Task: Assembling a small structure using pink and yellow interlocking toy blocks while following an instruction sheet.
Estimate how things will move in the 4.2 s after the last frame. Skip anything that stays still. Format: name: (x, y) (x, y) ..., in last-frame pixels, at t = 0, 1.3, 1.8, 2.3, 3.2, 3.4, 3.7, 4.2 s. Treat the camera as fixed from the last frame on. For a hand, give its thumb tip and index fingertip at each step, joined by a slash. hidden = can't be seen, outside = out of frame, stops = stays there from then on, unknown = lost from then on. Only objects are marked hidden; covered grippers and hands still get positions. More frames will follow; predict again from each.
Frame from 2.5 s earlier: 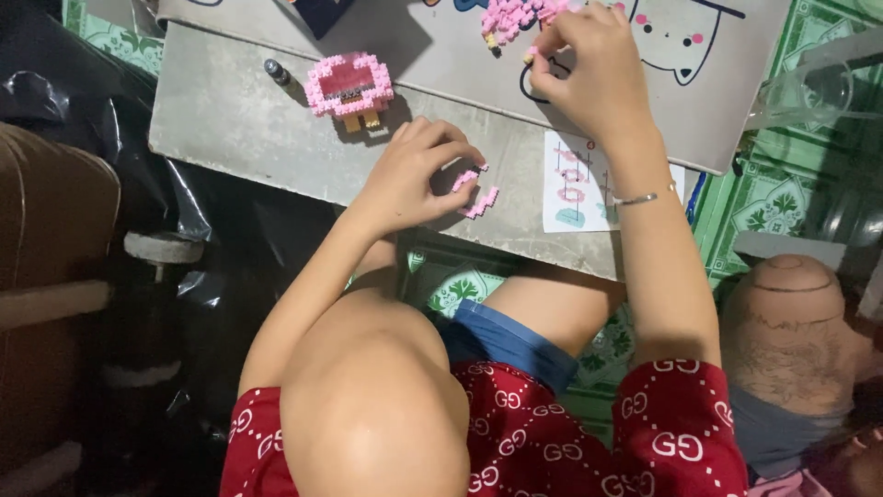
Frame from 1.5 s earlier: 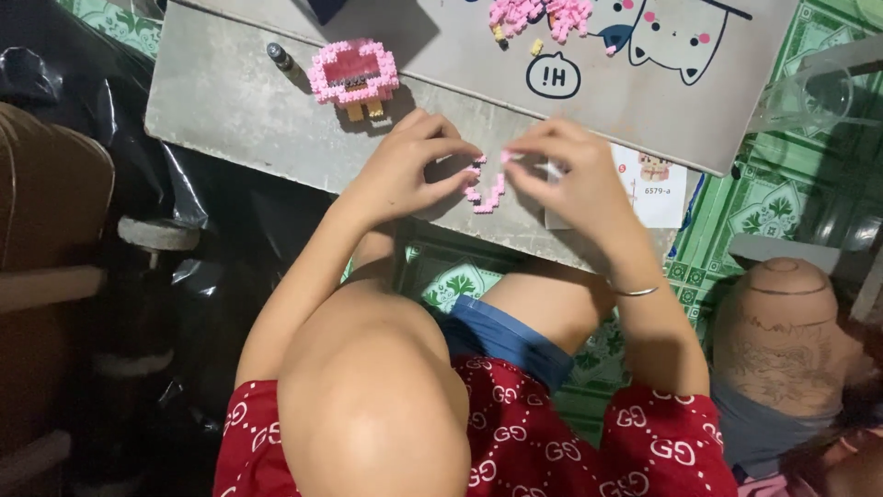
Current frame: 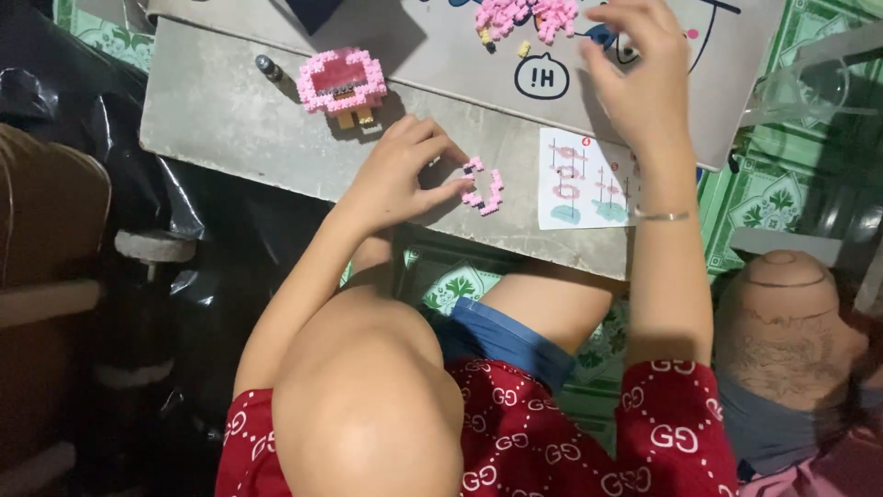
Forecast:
small pink block: hidden hidden (544, 80) (502, 143) (478, 165) stops
left hand: (471, 185)/(460, 167) (470, 182)/(476, 157) (469, 183)/(470, 162) stops
right hand: (588, 42)/(584, 14) (633, 13)/(639, 0) (535, 88)/(537, 75) (503, 151)/(502, 143) (488, 179)/(479, 164) stops

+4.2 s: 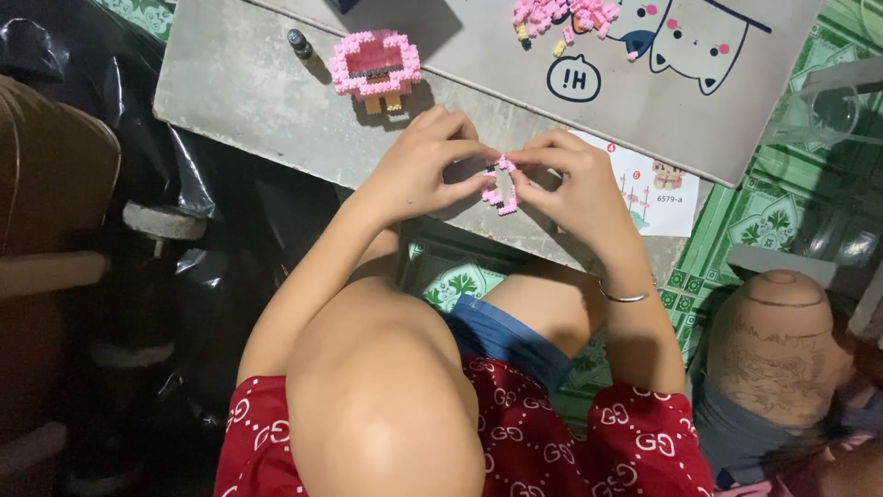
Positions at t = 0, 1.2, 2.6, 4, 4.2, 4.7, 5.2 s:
pink block ring: (501, 186) (504, 186) (491, 182) (491, 172) (490, 173) (487, 179) (486, 184)
left hand: (490, 182)/(491, 162) (497, 182)/(490, 154) (486, 172)/(497, 155) (497, 193)/(507, 151) (500, 191)/(505, 150) (498, 193)/(495, 153) (503, 189)/(488, 152)
right hand: (512, 177)/(507, 160) (698, 122)/(692, 94) (638, 60)/(627, 51) (636, 58)/(634, 52) stops

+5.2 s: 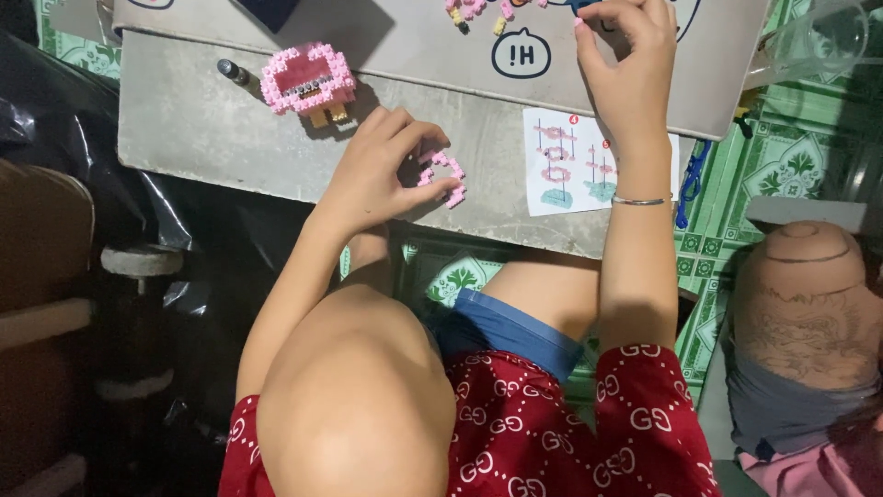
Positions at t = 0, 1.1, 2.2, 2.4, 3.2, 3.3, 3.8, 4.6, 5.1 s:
small pink block: (578, 22) (502, 135) (444, 162) (445, 162) (446, 160) (445, 160) (447, 159) hidden hidden
left hand: (459, 182)/(441, 147) (443, 176)/(447, 164) (441, 174)/(444, 164) (438, 176)/(442, 165) (440, 175)/(443, 167) (439, 174)/(442, 165) (439, 174)/(442, 163) (364, 165)/(362, 135) (322, 113)/(309, 80)
right hand: (583, 24)/(579, 18) (503, 138)/(507, 136) (453, 170)/(446, 164) (454, 169)/(447, 166) (453, 170)/(446, 169) (451, 171)/(444, 170) (455, 194)/(446, 170) (440, 202)/(462, 151) (444, 208)/(449, 167)

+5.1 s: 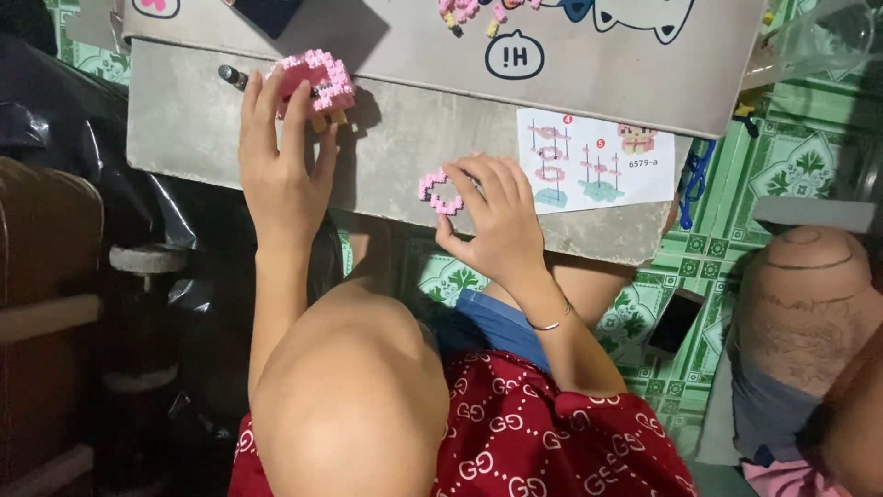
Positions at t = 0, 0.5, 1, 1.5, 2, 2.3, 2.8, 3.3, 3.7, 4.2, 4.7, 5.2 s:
pink and yellow block figure: (315, 87) (402, 129) (419, 142) stops
pink block ring: (443, 191) (438, 207) (441, 223) (425, 240) (373, 208) (367, 172) (415, 218) (417, 214) (419, 215) (486, 225) (480, 199) (482, 198)
left hand: (322, 119)/(307, 86) (397, 167)/(395, 129) (421, 235)/(413, 201) (402, 248)/(407, 226) (368, 208)/(359, 195) (364, 192)/(344, 166) (395, 229)/(389, 193) (398, 228)/(390, 192) (400, 229)/(394, 192) (472, 232)/(487, 205) (464, 205)/(470, 185) (465, 203)/(470, 183)
right hand: (441, 210)/(445, 170) (424, 222)/(442, 185) (432, 241)/(448, 203) (411, 259)/(438, 210) (430, 243)/(433, 222) (430, 241)/(428, 226) (428, 246)/(439, 227) (436, 240)/(443, 220) (442, 237)/(449, 218) (579, 38)/(572, 12) (600, 2)/(605, 18) (606, 5)/(607, 17)

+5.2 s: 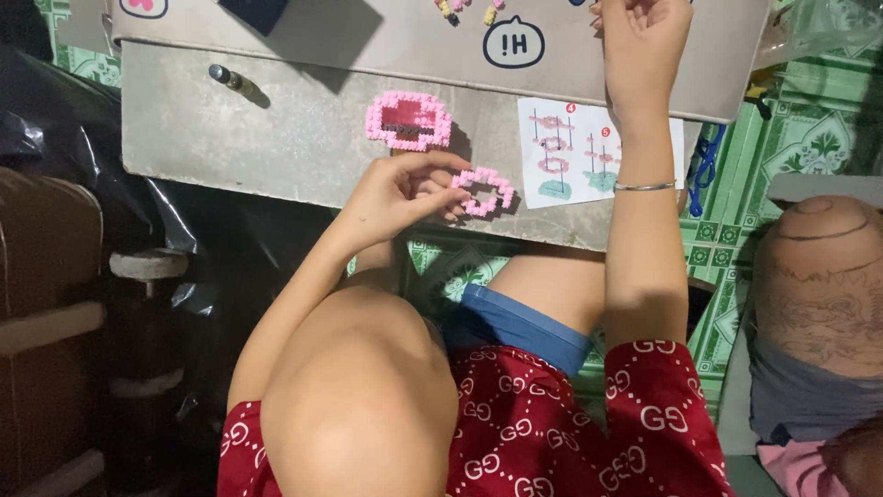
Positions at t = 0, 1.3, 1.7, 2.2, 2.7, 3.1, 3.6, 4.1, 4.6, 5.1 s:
pink block ring: (481, 191) (475, 211) (459, 239) (452, 246) (451, 242) (450, 238) (451, 232) (457, 227) (472, 217) (449, 225)
left hand: (464, 196)/(469, 175) (456, 215)/(467, 189) (433, 244)/(450, 221) (427, 250)/(444, 228) (429, 247)/(443, 223) (425, 252)/(437, 218) (424, 256)/(432, 240) (425, 257)/(436, 240) (442, 242)/(451, 227) (430, 242)/(432, 220)
right hand: outside (493, 230)/(501, 210) (475, 256)/(482, 240) (467, 262)/(474, 246) (462, 260)/(469, 243) (464, 254)/(471, 239) (467, 249)/(469, 240) (471, 245)/(475, 234) (487, 237)/(489, 228) (467, 259)/(505, 218)

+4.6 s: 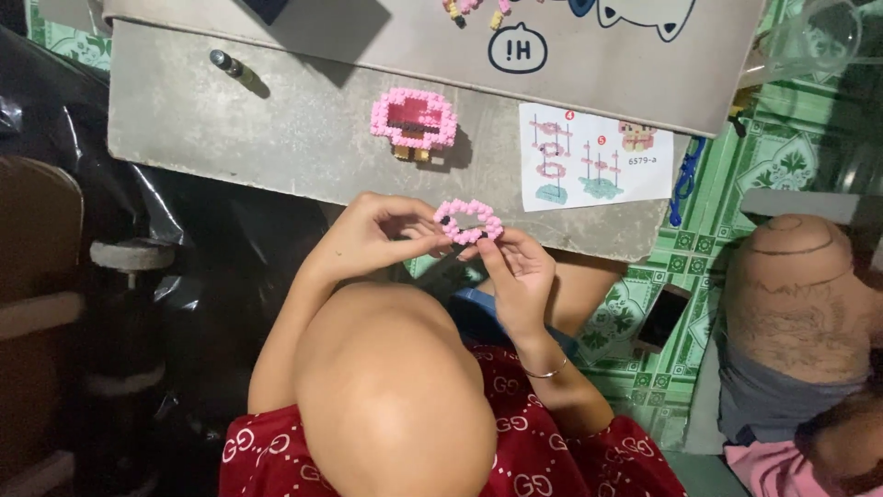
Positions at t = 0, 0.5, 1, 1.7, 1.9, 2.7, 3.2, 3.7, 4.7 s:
pink and yellow block figure: (414, 121) (414, 121) (414, 121) (414, 121) (414, 126) (411, 117) (437, 164) (469, 353) (462, 382)
pink block ring: (468, 221) (445, 227) (421, 206) (413, 120) (415, 119) (407, 110) (429, 139) (467, 323) (460, 359)
left hand: (439, 244)/(448, 229) (426, 244)/(429, 222) (404, 230)/(408, 215) (386, 158)/(392, 135) (405, 151)/(417, 138) (398, 147)/(408, 136) (428, 183)/(423, 112) (465, 419)/(456, 310) (461, 441)/(455, 345)
right hand: (481, 241)/(483, 232) (461, 262)/(500, 223) (424, 228)/(446, 200) (423, 153)/(430, 104) (418, 152)/(427, 108) (412, 145)/(406, 135) (448, 161)/(460, 139) (508, 379)/(498, 327) (515, 420)/(505, 387)

